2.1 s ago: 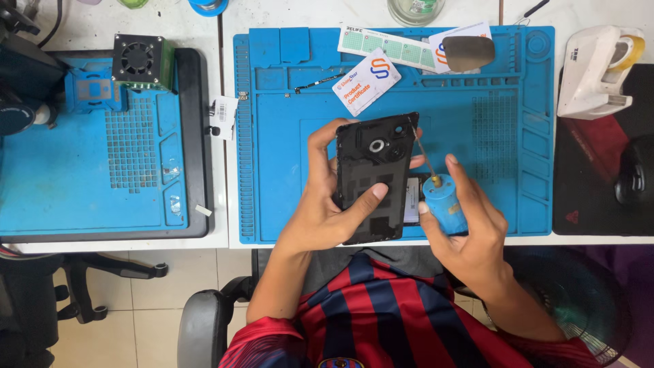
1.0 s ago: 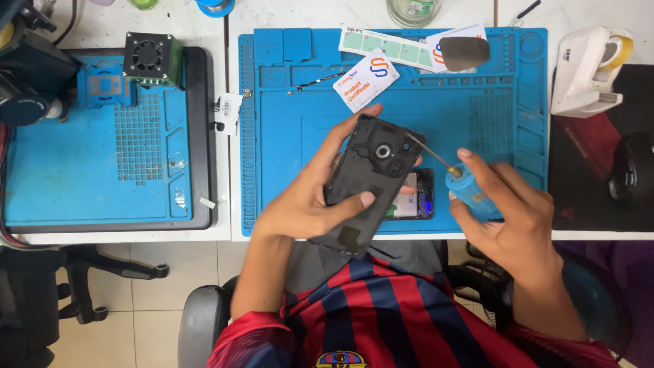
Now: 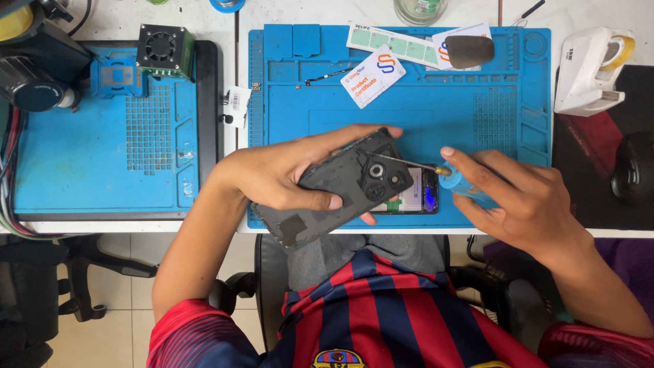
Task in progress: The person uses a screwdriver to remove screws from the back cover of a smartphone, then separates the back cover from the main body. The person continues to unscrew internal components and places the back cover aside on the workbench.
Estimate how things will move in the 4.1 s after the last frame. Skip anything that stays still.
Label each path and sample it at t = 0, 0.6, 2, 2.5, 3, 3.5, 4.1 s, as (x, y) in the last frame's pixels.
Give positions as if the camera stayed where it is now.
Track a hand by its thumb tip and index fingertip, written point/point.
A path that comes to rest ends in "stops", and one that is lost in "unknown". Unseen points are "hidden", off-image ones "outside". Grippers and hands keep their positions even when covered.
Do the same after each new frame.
black phone back cover: (333, 188) (333, 202) (323, 208) (323, 209) (319, 213) (338, 210) (379, 76)
blue electric screwdriver tool: (460, 180) (473, 180) (468, 186) (462, 194) (463, 191) (453, 165) (470, 155)
left hand: (340, 208)/(396, 128) (329, 219)/(405, 153) (325, 221)/(407, 180) (324, 220)/(397, 193) (322, 224)/(393, 211) (346, 217)/(390, 189) (340, 125)/(370, 70)
right hand: (461, 188)/(449, 151) (472, 188)/(463, 151) (477, 188)/(456, 163) (471, 203)/(447, 175) (471, 199)/(448, 172) (422, 193)/(428, 160) (428, 155)/(455, 132)

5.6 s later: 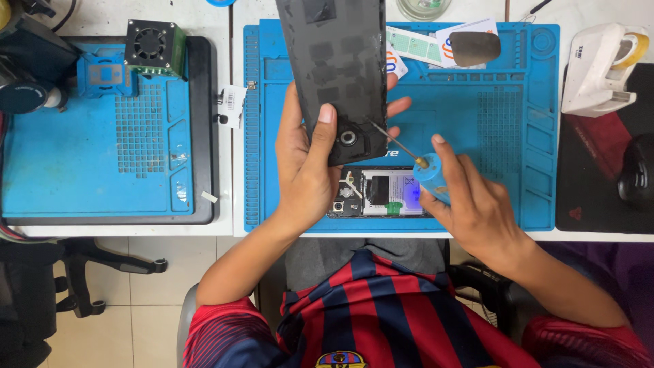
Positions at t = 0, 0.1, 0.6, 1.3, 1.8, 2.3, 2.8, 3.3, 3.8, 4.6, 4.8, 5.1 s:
black phone back cover: (337, 66) (341, 69) (351, 74) (370, 88) (360, 96) (373, 110) (365, 115) (356, 119) (364, 134) (357, 158) (352, 145) (352, 150)
blue electric screwdriver tool: (433, 177) (436, 172) (444, 166) (458, 148) (448, 160) (462, 148) (452, 153) (444, 156) (457, 146) (474, 143) (476, 161) (477, 157)
left hand: (327, 104)/(341, 72) (330, 104)/(346, 75) (335, 107)/(355, 66) (349, 122)/(368, 88) (353, 122)/(363, 76) (364, 137)/(370, 95) (362, 141)/(353, 81) (365, 130)/(350, 96) (366, 146)/(363, 88) (341, 176)/(359, 78) (337, 169)/(365, 58) (328, 173)/(376, 64)
right hand: (420, 191)/(441, 139) (421, 187)/(442, 135) (429, 181)/(451, 126) (446, 156)/(469, 104) (433, 172)/(457, 118) (449, 155)/(474, 104) (443, 159)/(463, 108) (435, 165)/(451, 116) (447, 154)/(466, 100) (463, 153)/(482, 100) (459, 164)/(480, 120) (468, 162)/(483, 117)

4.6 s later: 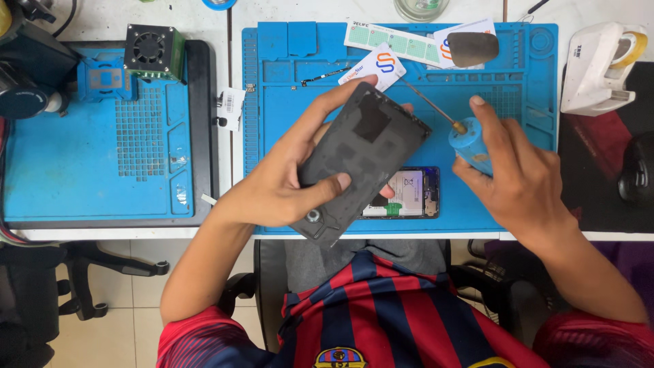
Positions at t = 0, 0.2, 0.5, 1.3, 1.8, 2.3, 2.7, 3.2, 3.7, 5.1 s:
black phone back cover: (354, 162) (348, 149) (348, 154) (342, 152) (342, 154) (339, 160) (333, 172) (331, 165) (332, 175) (326, 194)
blue electric screwdriver tool: (471, 144) (473, 162) (474, 158) (469, 158) (471, 157) (467, 163) (465, 165) (462, 171) (461, 161) (457, 164)
left hand: (338, 180)/(353, 83) (334, 172)/(358, 63) (325, 177)/(369, 69) (324, 171)/(360, 70) (323, 175)/(355, 76) (318, 181)/(366, 85) (316, 190)/(383, 98) (309, 183)/(376, 93) (314, 190)/(386, 110) (313, 203)/(388, 143)
right hand: (461, 154)/(478, 102) (457, 165)/(476, 122) (466, 163)/(479, 118) (458, 166)/(472, 123) (461, 166)/(473, 122) (463, 180)/(466, 131) (464, 181)/(464, 134) (462, 190)/(458, 142) (461, 180)/(459, 131) (453, 183)/(448, 135)

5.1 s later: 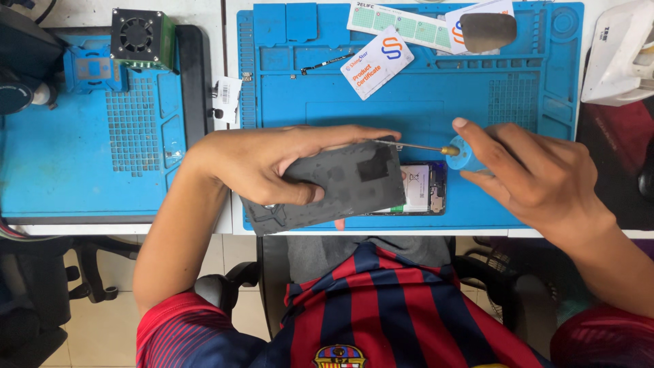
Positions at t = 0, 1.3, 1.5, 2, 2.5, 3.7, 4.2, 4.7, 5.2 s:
black phone back cover: (325, 186) (318, 151) (319, 160) (353, 103) (392, 122) (414, 124) stops
blue electric screwdriver tool: (466, 154) (473, 170) (480, 158) (475, 147) (439, 187) (445, 205) (433, 206) (438, 198) (442, 189)
open smartphone body with exposed battery: (412, 190) (412, 190) (412, 190) (412, 190) (412, 190) (294, 85) (282, 101) (281, 99) (290, 98)
left hand: (312, 195)/(391, 132) (299, 169)/(363, 83) (297, 178)/(370, 99) (347, 114)/(384, 46) (391, 125)/(418, 78) (374, 136)/(356, 87) (378, 142)/(303, 67) (380, 143)/(307, 68) (386, 148)/(324, 67)
right hand: (461, 174)/(457, 123) (473, 187)/(469, 136) (474, 175)/(478, 123) (434, 178)/(469, 126) (423, 216)/(428, 163) (426, 222)/(442, 158) (418, 218)/(439, 161) (426, 207)/(446, 152) (429, 197)/(453, 140)

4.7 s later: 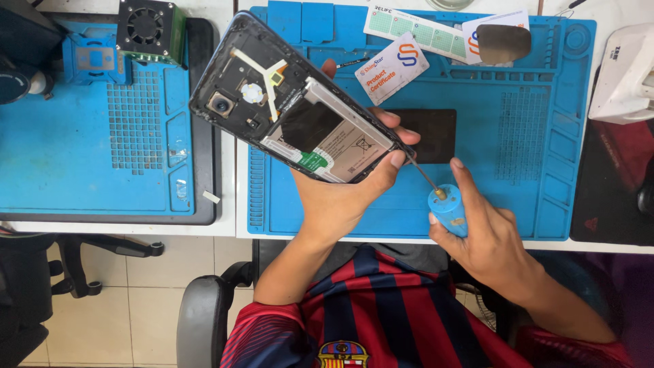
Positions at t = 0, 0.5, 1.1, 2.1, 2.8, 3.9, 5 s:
blue electric screwdriver tool: (448, 209) (453, 200) (467, 203) (452, 192) (450, 206) (448, 199) (448, 197)
open smartphone body with exposed battery: (296, 104) (305, 103) (313, 95) (341, 100) (325, 103) (341, 105) (359, 115)
left hand: (398, 155)/(325, 74) (404, 159)/(343, 73) (397, 145)/(360, 78) (414, 159)/(401, 113) (403, 153)/(386, 105) (399, 145)/(394, 111) (417, 155)/(414, 129)
right hand: (433, 217)/(458, 163) (437, 206)/(467, 151) (445, 208)/(480, 153) (437, 199)/(467, 144) (436, 211)/(464, 158) (433, 203)/(459, 151) (428, 201)/(462, 146)

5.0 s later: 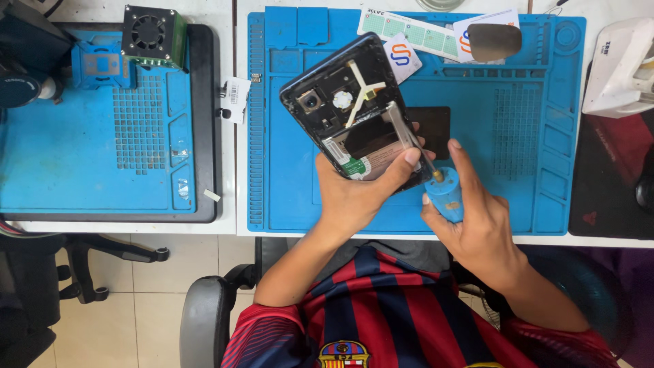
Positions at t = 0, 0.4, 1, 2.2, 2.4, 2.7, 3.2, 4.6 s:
blue electric screwdriver tool: (445, 193) (470, 182) (430, 201) (441, 195) (441, 189) (448, 192) (433, 195) (437, 186)
open smartphone body with exposed battery: (356, 114) (345, 115) (342, 125) (349, 129) (359, 133) (357, 135) (350, 136) (362, 144)
left hand: (412, 152)/(409, 127) (384, 142)/(391, 121) (386, 135)/(381, 106) (393, 139)/(391, 119) (401, 142)/(401, 130) (384, 145)/(392, 120) (379, 127)/(383, 113) (397, 140)/(397, 130)
right hand: (426, 198)/(457, 143) (441, 182)/(484, 126) (413, 204)/(436, 156) (425, 202)/(446, 151) (427, 196)/(448, 147) (431, 195)/(451, 147) (419, 199)/(439, 150) (421, 189)/(452, 138)

